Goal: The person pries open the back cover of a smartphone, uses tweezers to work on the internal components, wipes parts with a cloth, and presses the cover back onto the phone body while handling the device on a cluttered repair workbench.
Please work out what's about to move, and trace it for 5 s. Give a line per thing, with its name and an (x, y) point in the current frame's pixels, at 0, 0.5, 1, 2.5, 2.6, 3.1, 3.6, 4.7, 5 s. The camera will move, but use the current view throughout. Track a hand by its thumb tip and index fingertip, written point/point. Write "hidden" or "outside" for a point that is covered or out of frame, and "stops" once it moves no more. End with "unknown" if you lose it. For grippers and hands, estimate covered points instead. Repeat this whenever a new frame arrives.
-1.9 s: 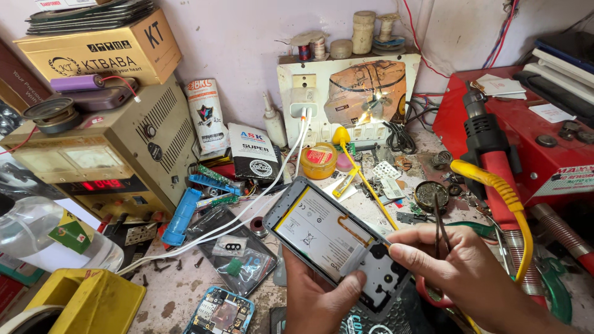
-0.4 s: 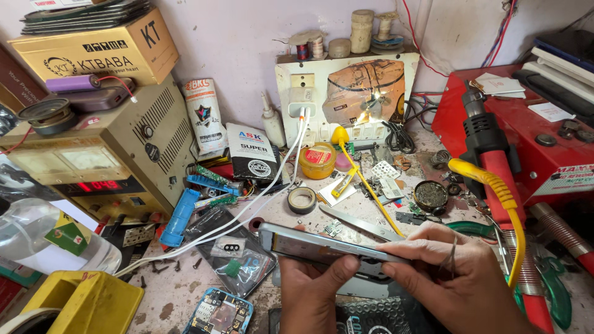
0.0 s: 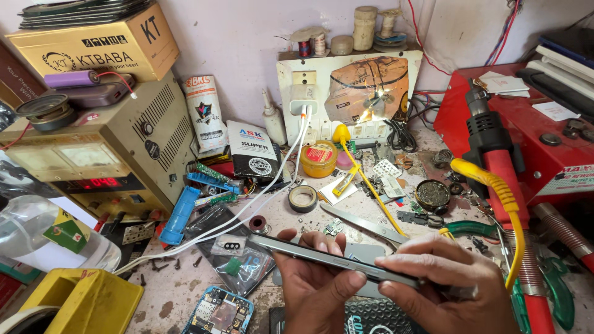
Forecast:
opened grey smartphone: (334, 260) (326, 249) (331, 246) (356, 261) (355, 261) (352, 230) (338, 226) (328, 245) (316, 245)
metal tweezers: (461, 292) (425, 253) (427, 225) (414, 236) (413, 235) (424, 219) (427, 219) (413, 234) (445, 256)
left hand: (361, 276)/(297, 226) (340, 256)/(291, 221) (350, 256)/(291, 214) (361, 278)/(312, 202) (358, 277)/(310, 203) (361, 273)/(333, 215) (356, 272)/(312, 203) (352, 266)/(306, 206) (349, 265)/(287, 221)
right hand: (388, 291)/(387, 265) (385, 271)/(381, 253) (392, 249)/(398, 267) (387, 251)/(387, 272) (387, 251)/(385, 272) (402, 227)/(398, 252) (390, 244)/(380, 234) (401, 251)/(375, 254) (397, 275)/(388, 248)

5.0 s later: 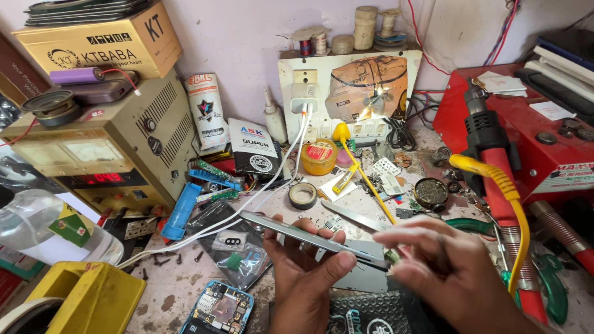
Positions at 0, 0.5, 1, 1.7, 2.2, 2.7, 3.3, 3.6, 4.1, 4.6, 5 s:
opened grey smartphone: (316, 241) (320, 244) (326, 238) (325, 236) (322, 255) (315, 258) (322, 252) (361, 246) (373, 286) (372, 285) (364, 283)
metal tweezers: (442, 252) hidden hidden (458, 256) (455, 286) (439, 286) (441, 273) (531, 280) (467, 311) (509, 313) (507, 309)
left hand: (348, 261)/(286, 218) (345, 257)/(289, 226) (331, 246)/(297, 224) (298, 242)/(296, 217) (278, 240)/(317, 227) (264, 239)/(311, 227) (265, 243)/(322, 226) (291, 235)/(335, 273) (376, 301)/(367, 272) (366, 298)/(356, 278) (360, 296)/(350, 274)
right hand: (395, 271)/(386, 244) (385, 272)/(386, 252) (391, 260)/(390, 245) (398, 262)/(398, 237) (386, 284)/(395, 257) (379, 282)/(389, 249) (387, 269)/(395, 249) (445, 258)/(453, 239) (405, 291)/(421, 271) (408, 295)/(416, 262) (416, 292)/(417, 267)

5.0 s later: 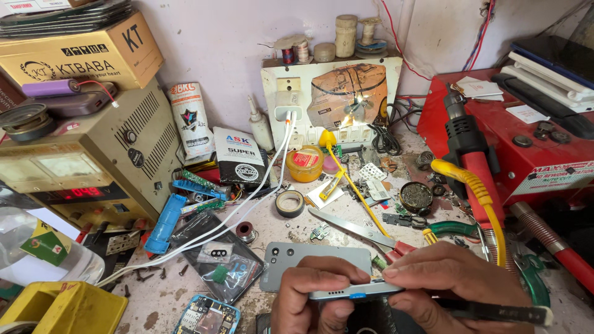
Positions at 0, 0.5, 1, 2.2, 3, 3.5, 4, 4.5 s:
opened grey smartphone: (353, 290) (339, 274) (340, 273) (339, 262) (318, 253) (330, 248) (334, 255) (332, 259)
metal tweezers: (492, 312) (439, 292) (426, 300) (399, 244) (398, 239) (409, 252) (423, 270) (403, 293)
left hand: (349, 304)/(338, 282) (322, 283)/(304, 267) (332, 287)/(319, 260) (281, 230)/(293, 216) (256, 232)/(261, 215) (301, 242)/(284, 236) (315, 248)/(295, 240) (317, 249)/(297, 239)
right hand: (404, 297)/(404, 272) (372, 298)/(375, 267) (373, 302)/(377, 267) (377, 267)/(379, 248) (376, 250)/(373, 245) (387, 251)/(382, 229) (389, 263)/(379, 240) (417, 286)/(366, 248)

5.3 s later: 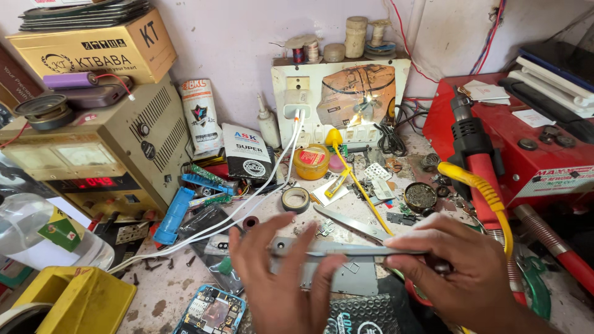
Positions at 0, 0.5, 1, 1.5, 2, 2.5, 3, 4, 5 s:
opened grey smartphone: (345, 250) (348, 252) (344, 250) (349, 249) (350, 241) (353, 235) (314, 268) (327, 292) (357, 286)
metal tweezers: (438, 265) (451, 262) (456, 262) (460, 274) (421, 260) (483, 247) (414, 258) (390, 228) (392, 235)
left hand: (342, 260)/(316, 236) (346, 262)/(340, 248) (337, 259)/(330, 243) (328, 254)/(321, 242) (312, 247)/(313, 238) (258, 216)/(283, 206) (289, 229)/(286, 219) (321, 267)/(326, 243) (349, 283)/(331, 220)
right hand: (393, 262)/(395, 243) (400, 267)/(401, 244) (401, 262)/(406, 241) (402, 264)/(410, 241) (392, 269)/(391, 237) (424, 242)/(421, 223) (383, 315)/(364, 228) (392, 235)/(391, 217) (371, 274)/(347, 252)

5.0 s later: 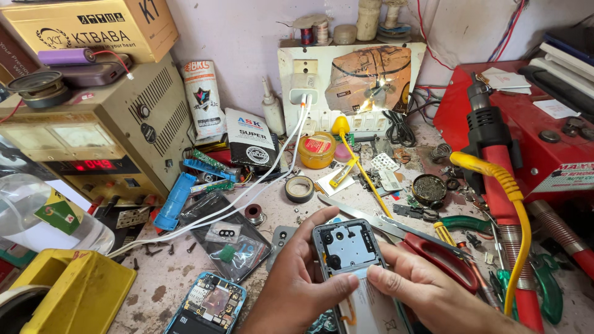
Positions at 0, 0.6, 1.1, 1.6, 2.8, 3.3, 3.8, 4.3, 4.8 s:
opened grey smartphone: (360, 278) (335, 274) (286, 283) (333, 305) (319, 284) (323, 286) (349, 307) (332, 310) (361, 305)
small beige cloth: hidden hidden hidden hidden hidden outside (400, 247) (372, 313) hidden
left hand: (352, 276)/(335, 211) (329, 249)/(335, 233) (292, 264)/(296, 240) (320, 310)/(330, 292) (312, 278)/(321, 266) (313, 284)/(323, 272) (340, 311)/(345, 293) (348, 313)/(354, 287) (355, 330)/(373, 314)
right hand: (374, 267)/(350, 244) (373, 283)/(343, 243) (402, 224)/(399, 215) (408, 213)/(400, 194) outside outside (421, 258)/(395, 244) (363, 306)/(358, 289) (414, 333)/(401, 323)

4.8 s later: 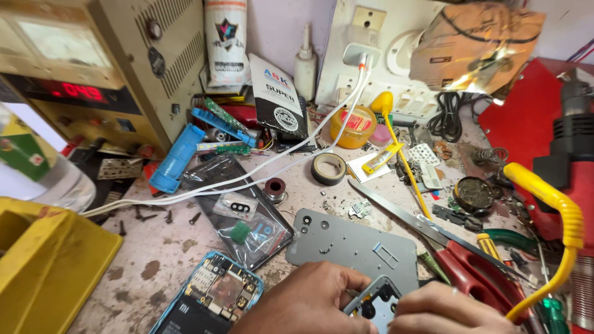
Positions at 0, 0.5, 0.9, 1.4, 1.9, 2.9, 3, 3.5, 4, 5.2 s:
left hand: outside/(383, 317) outside/(384, 312) (370, 332)/(386, 311) outside/(389, 306) outside/(383, 310) outside/(379, 309) outside/(380, 306) outside/(380, 308) outside/(376, 311) outside/(369, 313)
right hand: outside/(404, 327) (401, 317)/(395, 310) (411, 316)/(407, 300) (395, 315)/(398, 303) (383, 304)/(388, 295) (408, 328)/(395, 304) (402, 319)/(395, 302) outside/(382, 306) (408, 329)/(399, 313) (424, 283)/(421, 275)

